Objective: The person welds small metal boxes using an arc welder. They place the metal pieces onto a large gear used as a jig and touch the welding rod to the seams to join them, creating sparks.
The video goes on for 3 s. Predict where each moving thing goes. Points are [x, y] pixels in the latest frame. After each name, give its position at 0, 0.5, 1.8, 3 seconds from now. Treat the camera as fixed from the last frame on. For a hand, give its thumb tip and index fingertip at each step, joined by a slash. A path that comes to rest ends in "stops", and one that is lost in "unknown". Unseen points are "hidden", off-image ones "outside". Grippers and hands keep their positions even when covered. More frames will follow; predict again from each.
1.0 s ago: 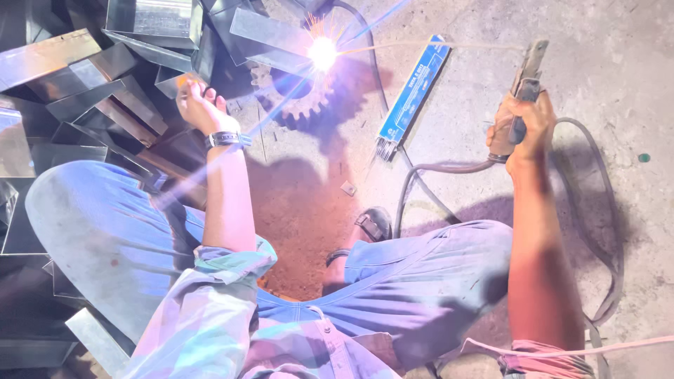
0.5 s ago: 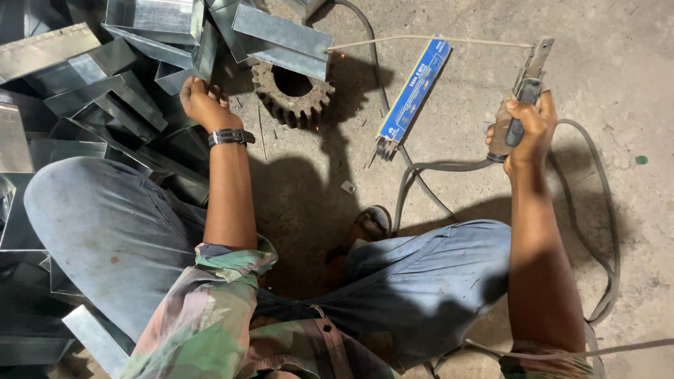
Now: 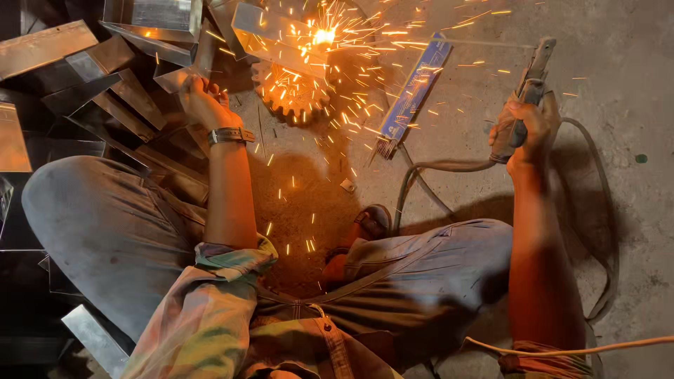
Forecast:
welding electrode holder with rod: [524, 100] [525, 100] [531, 105] [541, 104]
small sheet metal box: [279, 40] [279, 40] [279, 40] [276, 54]
left hand: [194, 78]/[194, 79] [197, 85]/[199, 88] [197, 77]/[195, 79] [274, 29]/[269, 26]
right hand: [519, 106]/[520, 100] [521, 108]/[519, 100] [523, 107]/[526, 102] [539, 108]/[537, 101]

